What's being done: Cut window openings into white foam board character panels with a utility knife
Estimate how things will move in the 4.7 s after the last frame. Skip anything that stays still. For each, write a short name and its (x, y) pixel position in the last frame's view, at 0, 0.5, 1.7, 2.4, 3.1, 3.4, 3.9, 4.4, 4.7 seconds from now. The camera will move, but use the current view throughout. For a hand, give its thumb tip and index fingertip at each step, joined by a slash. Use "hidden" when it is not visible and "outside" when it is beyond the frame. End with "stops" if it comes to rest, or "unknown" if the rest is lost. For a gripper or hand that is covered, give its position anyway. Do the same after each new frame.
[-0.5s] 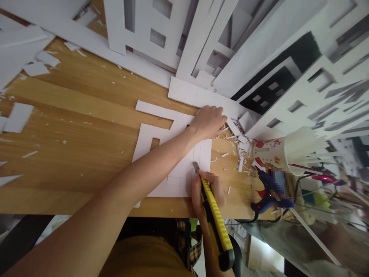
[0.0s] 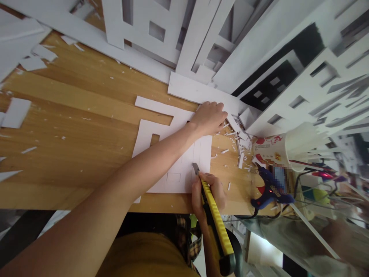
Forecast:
yellow and black utility knife: (214, 219) (216, 228) (216, 244) (241, 245) (222, 186) (216, 185) (222, 188) (222, 217) (223, 234)
right hand: (196, 180)/(199, 178) (197, 185)/(199, 184) (196, 195)/(197, 200) (213, 192)/(216, 194) (203, 154)/(202, 152) (201, 153)/(199, 152) (202, 156)/(199, 155) (201, 175)/(198, 174) (201, 186)/(198, 187)

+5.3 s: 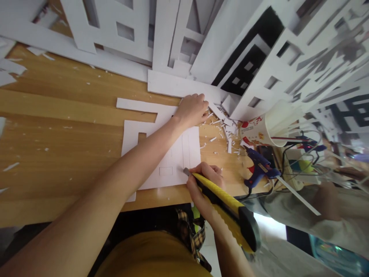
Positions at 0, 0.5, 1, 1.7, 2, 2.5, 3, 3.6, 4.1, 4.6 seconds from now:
yellow and black utility knife: (224, 206) (230, 188) (227, 180) (224, 169) (218, 168) (214, 167) (215, 172) (213, 176) (210, 178) (208, 178)
left hand: (204, 111)/(203, 109) (204, 111)/(203, 109) (205, 110)/(204, 109) (205, 111)/(203, 110) (205, 111)/(203, 109) (206, 110)/(203, 110) (206, 109)/(203, 109) (205, 110)/(204, 109) (207, 111)/(204, 110) (206, 116)/(201, 119)

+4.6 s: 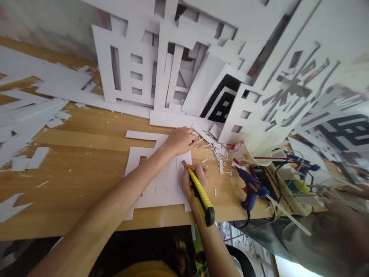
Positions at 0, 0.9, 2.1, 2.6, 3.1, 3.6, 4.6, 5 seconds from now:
yellow and black utility knife: (198, 196) (196, 197) (195, 192) (196, 189) (204, 178) (205, 181) (200, 184) (197, 190)
left hand: (195, 141)/(192, 144) (194, 145)/(184, 148) (191, 146)/(182, 151) (193, 149)/(182, 151) stops

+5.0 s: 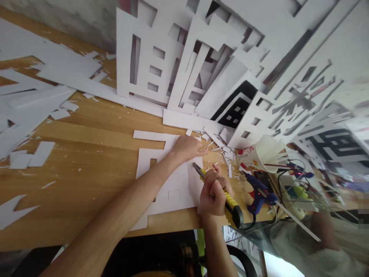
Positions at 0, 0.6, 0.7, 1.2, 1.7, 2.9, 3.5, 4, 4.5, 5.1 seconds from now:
yellow and black utility knife: (222, 198) (218, 204) (218, 205) (217, 210) (218, 217) hidden (237, 200) (265, 224) (235, 208) (228, 215)
right hand: (217, 179)/(215, 195) (210, 191)/(208, 203) (210, 193)/(208, 205) (211, 198)/(209, 211) (210, 207)/(209, 218) unknown

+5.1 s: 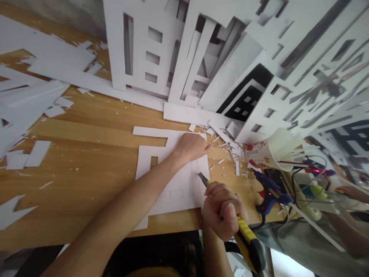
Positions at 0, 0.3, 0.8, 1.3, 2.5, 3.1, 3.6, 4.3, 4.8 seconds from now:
yellow and black utility knife: (235, 222) (232, 224) (228, 228) (228, 233) (233, 254) (235, 258) (247, 214) (244, 211) (246, 220)
right hand: (229, 203)/(222, 216) (225, 204)/(220, 217) (224, 212)/(218, 226) (223, 219)/(218, 233) (229, 239)/(221, 256) (232, 241)/(224, 262) (219, 188)/(226, 214) (219, 185)/(225, 211) (266, 246)/(264, 212)

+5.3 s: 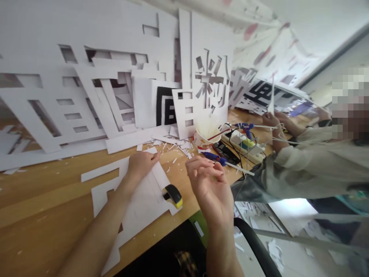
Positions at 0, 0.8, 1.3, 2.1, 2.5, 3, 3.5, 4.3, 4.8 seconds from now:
yellow and black utility knife: (172, 197) (172, 197) (172, 197) (172, 197) (172, 197) (172, 197) (172, 197) (172, 197) (175, 188)
left hand: (160, 154)/(153, 165) (159, 154)/(152, 165) (157, 143)/(156, 147) outside unknown
right hand: (219, 166)/(216, 163) (223, 168)/(238, 186) (222, 167)/(234, 192) (248, 213)/(246, 235) (247, 229)/(245, 248) (248, 235)/(245, 252) (247, 232)/(247, 252) (237, 199)/(245, 223) (164, 192)/(168, 174)

